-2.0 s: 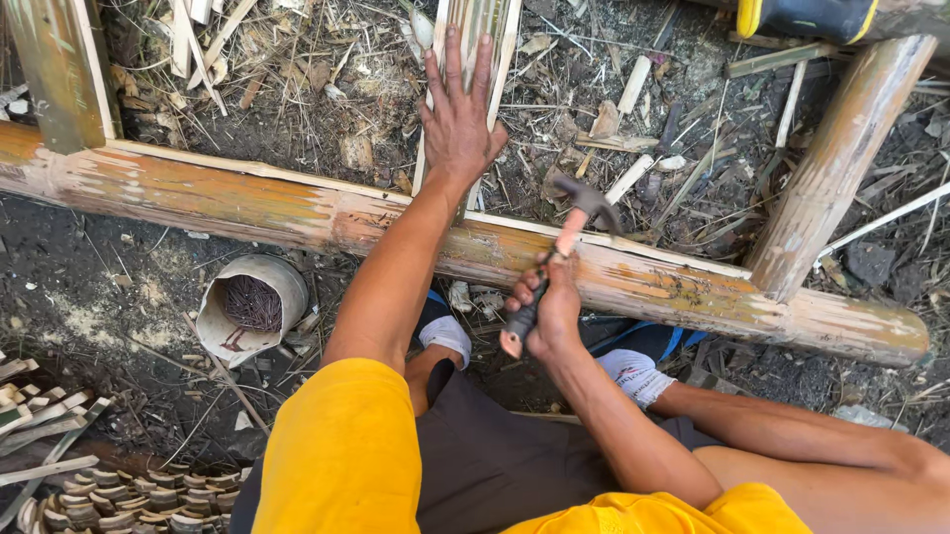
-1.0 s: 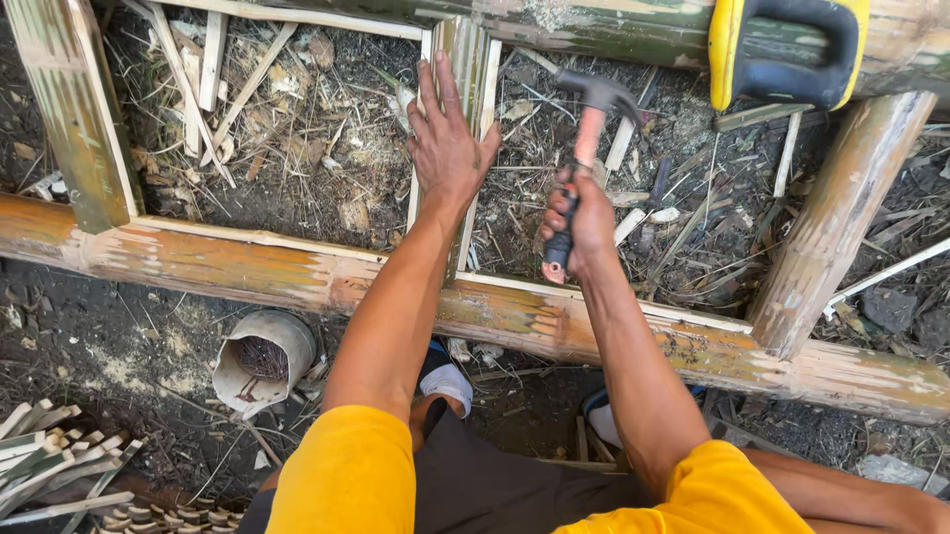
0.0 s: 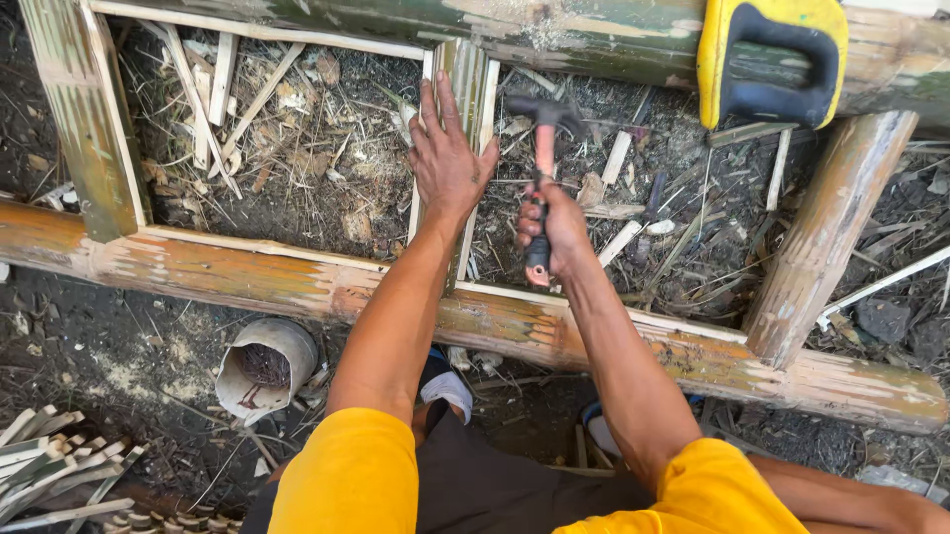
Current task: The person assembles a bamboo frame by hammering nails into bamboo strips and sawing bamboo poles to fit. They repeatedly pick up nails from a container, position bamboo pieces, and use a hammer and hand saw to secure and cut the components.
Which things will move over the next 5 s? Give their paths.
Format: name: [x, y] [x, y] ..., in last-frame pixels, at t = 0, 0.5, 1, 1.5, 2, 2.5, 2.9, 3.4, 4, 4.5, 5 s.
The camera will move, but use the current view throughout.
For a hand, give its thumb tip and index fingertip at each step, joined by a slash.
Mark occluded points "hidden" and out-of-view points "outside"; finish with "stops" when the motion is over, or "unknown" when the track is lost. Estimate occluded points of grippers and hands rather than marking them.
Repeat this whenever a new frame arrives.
claw hammer with pink and black handle: [543, 166] [610, 186] [566, 181] [580, 278] [651, 291] [509, 255] [508, 268] [537, 368] [595, 390] stops
thin green-backed bamboo strip: hidden hidden hidden hidden hidden hidden hidden hidden [893, 9] outside outside
left hand: [492, 142]/[436, 79] [489, 141]/[432, 80] [496, 145]/[435, 80] [492, 145]/[433, 85] [491, 142]/[433, 85] [490, 142]/[434, 85] [492, 139]/[435, 83] [490, 169]/[467, 105] outside outside outside
right hand: [548, 182]/[533, 192] [588, 189]/[572, 193] [565, 195]/[551, 207] [567, 292]/[555, 298] [599, 293]/[589, 293] [517, 276]/[506, 286] [503, 286]/[492, 302] [571, 393]/[559, 375] [949, 71]/outside outside outside

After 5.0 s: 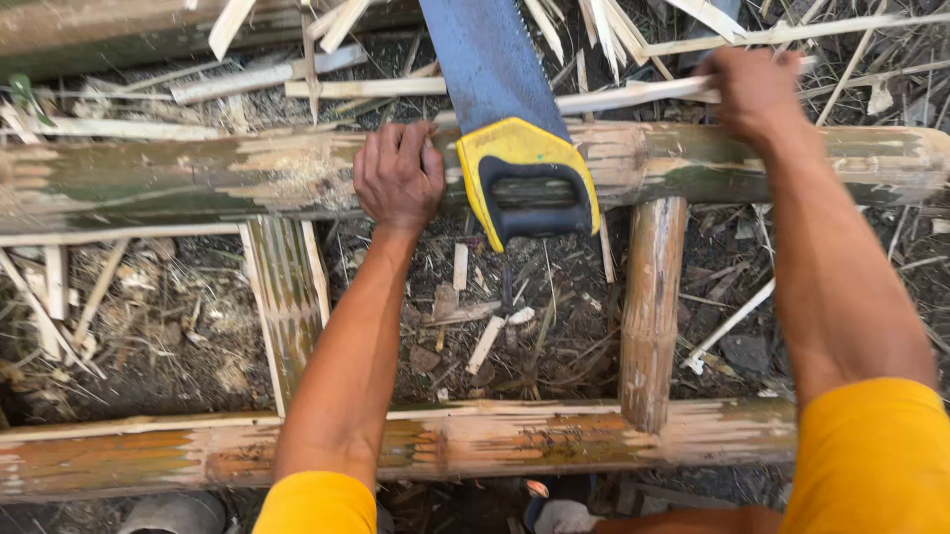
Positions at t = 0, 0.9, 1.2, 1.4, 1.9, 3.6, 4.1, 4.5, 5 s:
thin green-backed bamboo strip: [623, 96] [588, 398] [480, 403] [503, 387] [578, 351] [608, 307] [616, 304] stops
left hand: [423, 139]/[427, 129] [614, 400]/[593, 355] [461, 387]/[445, 362] [509, 401]/[484, 363] [574, 394]/[561, 357] [607, 329]/[598, 303] [615, 326]/[593, 292] [616, 319]/[601, 288] [621, 318]/[606, 282]
right hand: [728, 83]/[712, 82] [793, 491]/[809, 462] outside/[644, 517] [650, 532]/[637, 519] [693, 409]/[699, 347] [647, 191]/[653, 185] [641, 198]/[649, 178] [631, 198]/[640, 176] [635, 195]/[646, 170]

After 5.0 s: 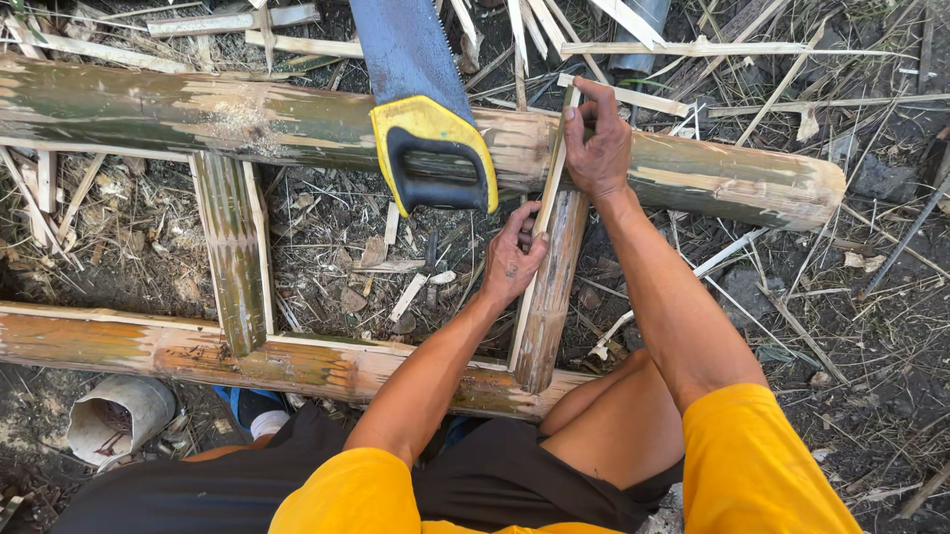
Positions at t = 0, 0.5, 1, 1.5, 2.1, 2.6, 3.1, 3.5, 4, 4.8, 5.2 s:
hand saw with yellow and black handle: [417, 96] [417, 96] [417, 96] [421, 87] [354, 135] [396, 192] [376, 200] [339, 171] [340, 175] [330, 156] [418, 221]
thin green-backed bamboo strip: [543, 220] [540, 224] [393, 200] [262, 130] [239, 144] [242, 121] [233, 159] [239, 154] [243, 158] [242, 156] [236, 162]
left hand: [545, 238]/[538, 201] [542, 240]/[536, 204] [404, 238]/[378, 205] [275, 139]/[257, 115] [251, 139]/[239, 114] [255, 143]/[244, 114] [246, 142]/[243, 133] [249, 149]/[245, 136] [247, 152]/[242, 138] [254, 151]/[252, 140] [245, 139]/[239, 141]
right hand: [570, 108]/[582, 81] [569, 110]/[580, 83] [483, 135]/[484, 111] [433, 219]/[440, 202] [437, 238]/[440, 222] [451, 282]/[451, 260] [439, 293]/[431, 274] [415, 274]/[411, 258] [414, 276]/[410, 261] [405, 258]/[404, 242] [481, 315]/[476, 310]

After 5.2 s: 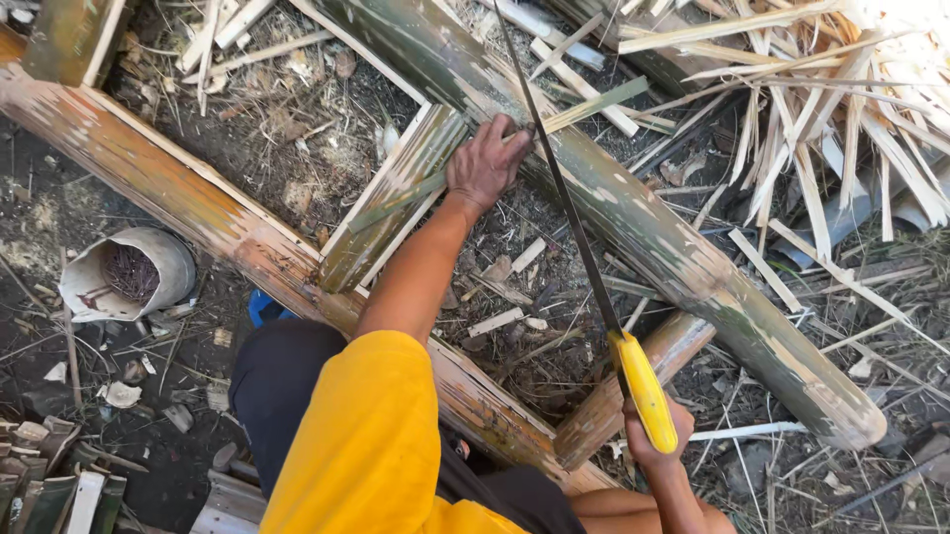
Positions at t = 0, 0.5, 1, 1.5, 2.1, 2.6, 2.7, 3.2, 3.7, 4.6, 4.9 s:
hand saw with yellow and black handle: [598, 289] [573, 198] [570, 182] [573, 194] [599, 266] [574, 197] [567, 178] [543, 130] [537, 129] [566, 240] [565, 247]
thin green-backed bamboo strip: [502, 151] [500, 147] [491, 155] [457, 170] [460, 160] [453, 153] [443, 143] [443, 150] [441, 174] [442, 155] [435, 164]
left hand: [527, 143]/[521, 141] [510, 121]/[505, 119] [529, 132]/[516, 126] [529, 136]/[507, 150] [534, 119]/[507, 109] [530, 112]/[500, 137] [516, 93]/[492, 116] [517, 96]/[490, 118] [524, 124]/[495, 137] [440, 175]/[446, 184] [515, 124]/[503, 122]
right hand: [628, 397]/[628, 391] [605, 304]/[609, 295] [594, 283]/[598, 279] [590, 296]/[590, 286] [626, 371]/[630, 352] [590, 284]/[596, 274] [596, 288]/[601, 277] [591, 238]/[595, 230] [586, 250]/[595, 244] [586, 349]/[591, 339] [587, 358]/[590, 349]

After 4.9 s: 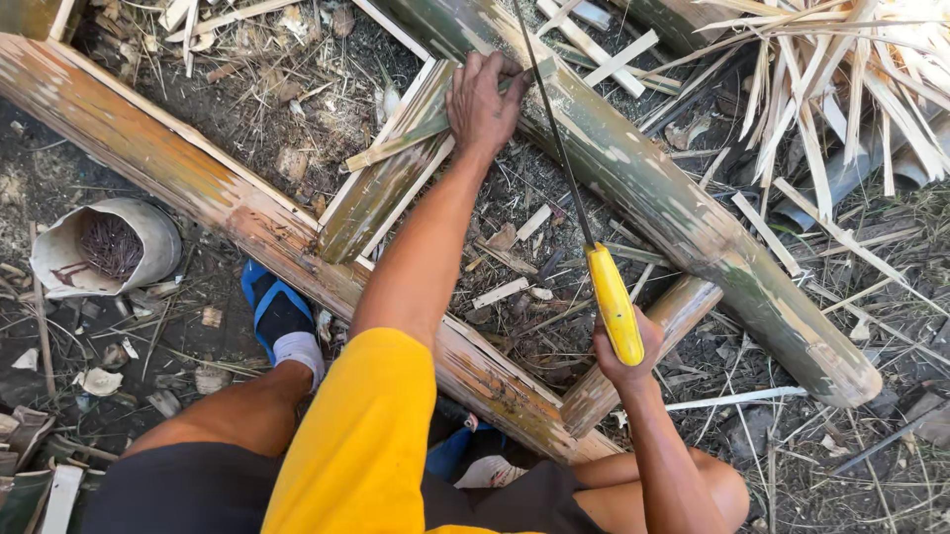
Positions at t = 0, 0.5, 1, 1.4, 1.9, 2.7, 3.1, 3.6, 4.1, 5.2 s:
hand saw with yellow and black handle: [579, 211] [564, 142] [553, 120] [559, 128] [631, 148] [578, 176] [559, 140] [550, 116] [546, 87] hidden
thin green-backed bamboo strip: [442, 123] [441, 121] [444, 129] [454, 109] [480, 92] [534, 61] [531, 61] [535, 69] [536, 65] [450, 223]
left hand: [529, 79]/[515, 77] [521, 71]/[511, 69] [524, 86]/[512, 82] [531, 69]/[522, 71] [474, 121]/[460, 85] [525, 65]/[506, 60] [526, 63]/[505, 65] [523, 68]/[507, 70] [523, 64]/[505, 68] [421, 200]/[436, 174]
right hand: [600, 323]/[604, 314] [582, 262]/[588, 253] [571, 240]/[582, 234] [555, 200]/[565, 196] [656, 281]/[658, 278] [603, 293]/[608, 285] [584, 259]/[591, 254] [575, 241]/[585, 232] [575, 215]/[582, 202] [474, 256]/[482, 235]

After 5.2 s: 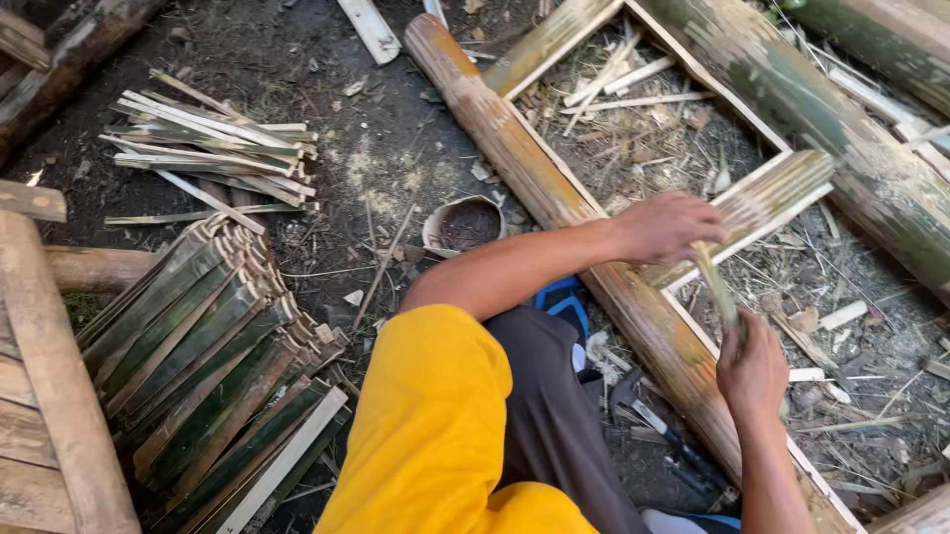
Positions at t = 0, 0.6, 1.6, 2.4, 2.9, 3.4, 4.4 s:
claw hammer with pink and black handle: [661, 429] [661, 429] [599, 452] [595, 393] [605, 368] [578, 346] [582, 347]
thin green-backed bamboo strip: [718, 289] [617, 335] [600, 348] [600, 348] [605, 352] [606, 357] [610, 362]
small metal nail: hidden hidden hidden [532, 255] [562, 287] stops
left hand: [697, 263]/[718, 246] [462, 246]/[460, 250] [447, 266]/[448, 268] [535, 268]/[541, 264] [562, 291]/[565, 286] [562, 294]/[565, 289] [564, 300]/[567, 296]
right hand: [727, 329]/[740, 312] [642, 379]/[650, 366] [603, 463]/[607, 453] [579, 407]/[600, 392] [593, 390]/[599, 383] [571, 360]/[580, 357] [570, 362]/[584, 353]

